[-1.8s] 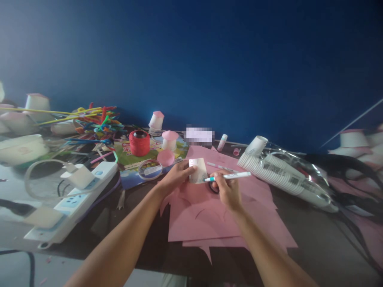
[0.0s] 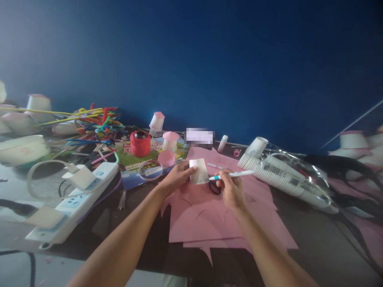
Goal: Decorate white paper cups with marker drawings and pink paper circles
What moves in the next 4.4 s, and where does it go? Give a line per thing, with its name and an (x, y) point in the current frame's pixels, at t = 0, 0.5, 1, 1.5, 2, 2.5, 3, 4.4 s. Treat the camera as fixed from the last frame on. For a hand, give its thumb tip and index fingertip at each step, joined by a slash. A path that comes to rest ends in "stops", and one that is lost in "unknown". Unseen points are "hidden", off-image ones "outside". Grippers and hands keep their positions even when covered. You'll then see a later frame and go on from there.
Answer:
right hand: (221, 171)/(217, 176) (220, 171)/(216, 176) (220, 171)/(217, 176) (219, 171)/(215, 177) (229, 165)/(220, 164) (221, 169)/(214, 172) (217, 172)/(213, 178) (216, 174)/(211, 181)

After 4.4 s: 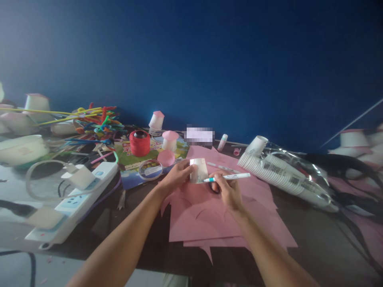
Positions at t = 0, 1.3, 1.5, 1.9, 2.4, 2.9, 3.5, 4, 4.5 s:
white marker with teal band: (227, 177) (233, 174) (230, 176) (232, 174) (235, 174) (232, 173) stops
right hand: (216, 173)/(211, 180) (221, 171)/(217, 176) (219, 172)/(215, 178) (222, 171)/(218, 176) (225, 168)/(220, 171) (224, 167)/(217, 167) (217, 172)/(212, 177) (218, 172)/(213, 178) (220, 171)/(216, 176)

